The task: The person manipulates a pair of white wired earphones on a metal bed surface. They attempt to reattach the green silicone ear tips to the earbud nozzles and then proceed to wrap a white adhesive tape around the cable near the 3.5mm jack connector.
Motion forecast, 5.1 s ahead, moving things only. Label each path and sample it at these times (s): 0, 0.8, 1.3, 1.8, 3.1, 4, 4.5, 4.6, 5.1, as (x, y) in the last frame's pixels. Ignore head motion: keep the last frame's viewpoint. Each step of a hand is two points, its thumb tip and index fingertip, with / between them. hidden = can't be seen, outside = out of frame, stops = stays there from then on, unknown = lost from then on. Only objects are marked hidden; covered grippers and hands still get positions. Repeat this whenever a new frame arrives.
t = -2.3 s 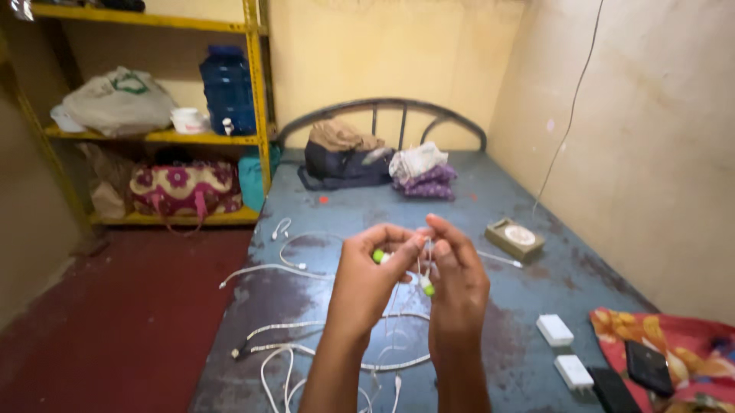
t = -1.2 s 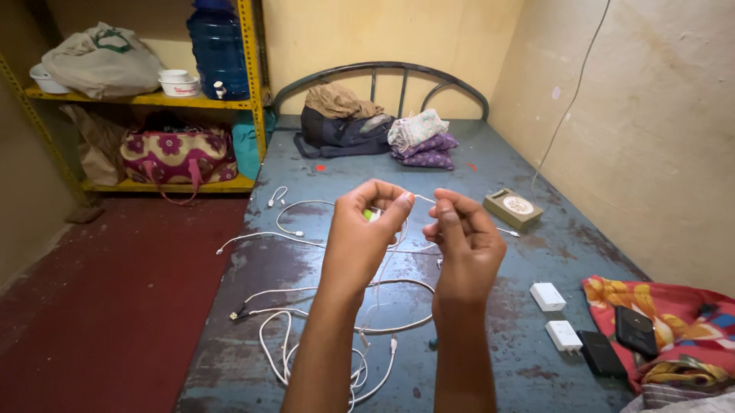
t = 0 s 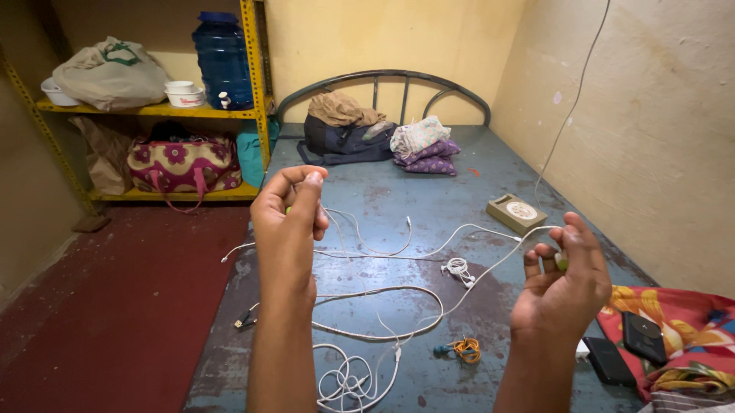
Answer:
white wired earphones with green tips: (482, 278) (453, 254) (411, 231) (413, 223) (408, 224) (405, 218) (406, 216) (408, 215) (415, 215)
left hand: (316, 175)/(323, 177) (362, 215)/(373, 207) (402, 221)/(405, 217) (401, 214)/(401, 209) (401, 216)/(407, 207) (396, 207)/(398, 203) (399, 203)/(401, 201) (400, 204)/(403, 202) (408, 208)/(406, 203)
right hand: (574, 234)/(574, 218) (505, 226)/(507, 198) (421, 230)/(416, 213) (404, 243)/(406, 203) (404, 238)/(413, 227) (410, 234)/(411, 212) (418, 229)/(419, 210) stops

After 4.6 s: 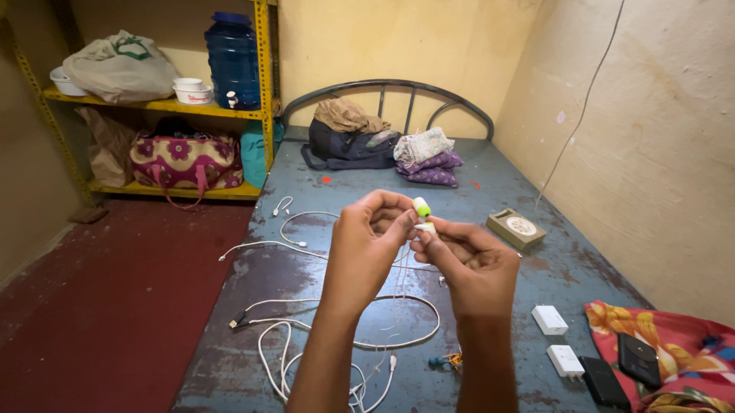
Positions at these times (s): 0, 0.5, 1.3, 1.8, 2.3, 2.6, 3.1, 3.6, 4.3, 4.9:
white wired earphones with green tips: (419, 224) (426, 224) (426, 229) (429, 224) (425, 223) (424, 225) (425, 226) (437, 220) (479, 238) (486, 253)
left hand: (413, 212)/(415, 210) (421, 217)/(418, 211) (422, 222)/(420, 219) (425, 226)/(425, 208) (425, 229)/(428, 215) (422, 228)/(424, 214) (426, 230)/(419, 204) (432, 224)/(428, 217) (432, 246)/(438, 252) (425, 247)/(427, 259)
right hand: (430, 237)/(432, 217) (433, 240)/(433, 219) (431, 239)/(438, 217) (436, 236)/(438, 216) (437, 234)/(435, 224) (426, 241)/(434, 217) (433, 234)/(437, 214) (447, 228)/(449, 212) (559, 244)/(551, 238) (618, 272)/(608, 267)

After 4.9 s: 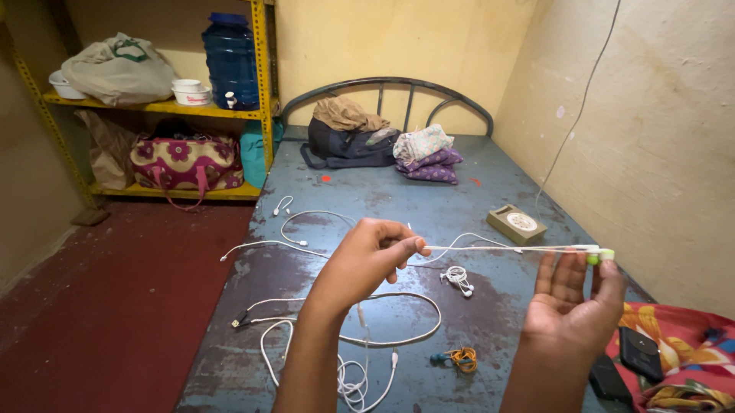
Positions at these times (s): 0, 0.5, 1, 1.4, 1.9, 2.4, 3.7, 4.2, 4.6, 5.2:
white wired earphones with green tips: (482, 248) (440, 271) (430, 246) (460, 237) (456, 244) (429, 252) (435, 236) (444, 229) (443, 230) (441, 235)
left hand: (421, 242)/(424, 254) (423, 240)/(425, 250) (420, 237)/(418, 249) (425, 239)/(431, 249) (420, 260)/(448, 253) (424, 242)/(440, 243) (424, 246)/(422, 246) (427, 238)/(434, 237) stops
right hand: (614, 264)/(604, 260) (547, 246)/(539, 233) (428, 253)/(415, 270) (534, 234)/(517, 241) (519, 235)/(504, 227) (457, 247)/(429, 226) (452, 234)/(452, 230) (466, 229)/(462, 227) (468, 229)/(463, 229) (465, 239)/(459, 236)

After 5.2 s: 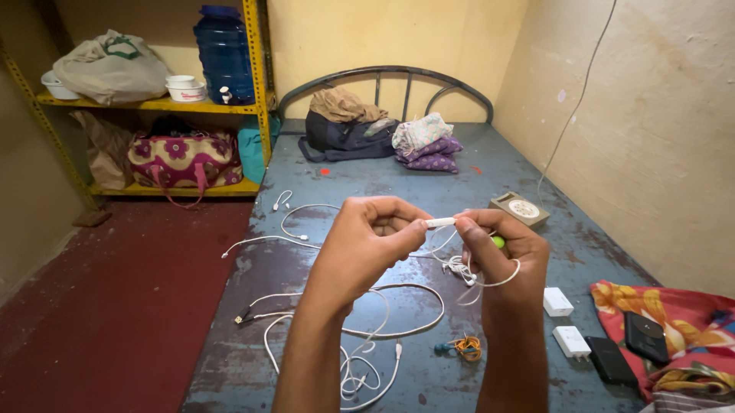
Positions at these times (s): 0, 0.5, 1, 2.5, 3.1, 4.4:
white wired earphones with green tips: (440, 223) (438, 224) (438, 226) (482, 218) (477, 218) (473, 219)
left hand: (427, 230)/(431, 228) (427, 224)/(427, 229) (426, 229)/(421, 232) (423, 232)/(427, 233) (436, 233)/(435, 230) (449, 226)/(448, 220)
right hand: (464, 226)/(458, 223) (456, 234)/(446, 228) (453, 236)/(447, 229) (513, 222)/(501, 216) (508, 224)/(496, 220) (497, 222)/(477, 220)

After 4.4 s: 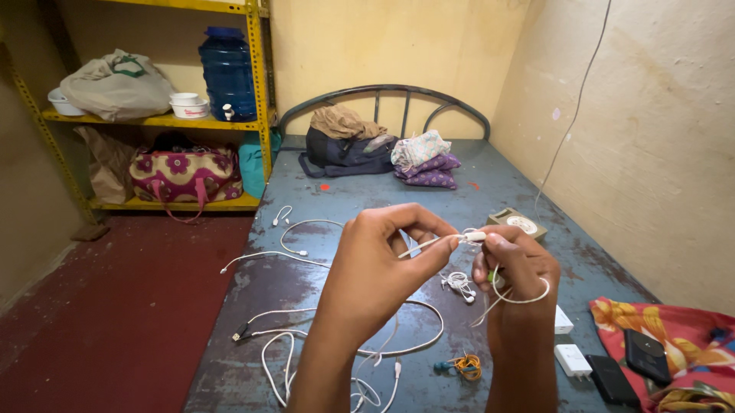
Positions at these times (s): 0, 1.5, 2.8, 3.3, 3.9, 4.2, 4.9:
white wired earphones with green tips: (473, 236) (463, 233) (462, 233) (458, 236) (449, 241) (445, 243) (450, 237)
left hand: (451, 244)/(449, 238) (445, 239)/(443, 234) (445, 239)/(441, 240) (445, 241)/(436, 241) (439, 245)/(425, 245) (434, 246)/(426, 246) (439, 240)/(428, 246)
right hand: (498, 239)/(478, 237) (486, 236)/(471, 235) (481, 239)/(470, 233) (485, 236)/(468, 238) (468, 243)/(458, 239) (462, 246)/(457, 238) (469, 237)/(456, 237)

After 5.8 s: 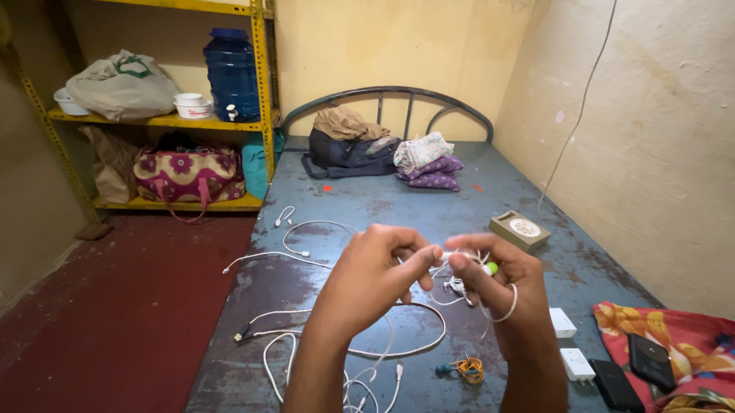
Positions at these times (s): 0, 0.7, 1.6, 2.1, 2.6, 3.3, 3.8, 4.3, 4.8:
white wired earphones with green tips: (452, 255) (422, 235) (414, 201) (409, 214) (425, 209) (421, 210) (428, 210) stops
left hand: (436, 254)/(433, 269) (403, 233)/(411, 248) (404, 218)/(421, 212) (402, 207)/(420, 205) (433, 213)/(441, 206) (436, 211)/(441, 210) (446, 214)/(450, 213) (446, 213)/(450, 215) (447, 212)/(457, 213)
right hand: (454, 263)/(450, 250) (475, 285)/(477, 250) (418, 239)/(423, 226) (434, 233)/(433, 219) (465, 231)/(466, 220) (461, 226)/(463, 225) (467, 225)/(469, 228) (465, 225)/(467, 230) (466, 231)/(487, 205)

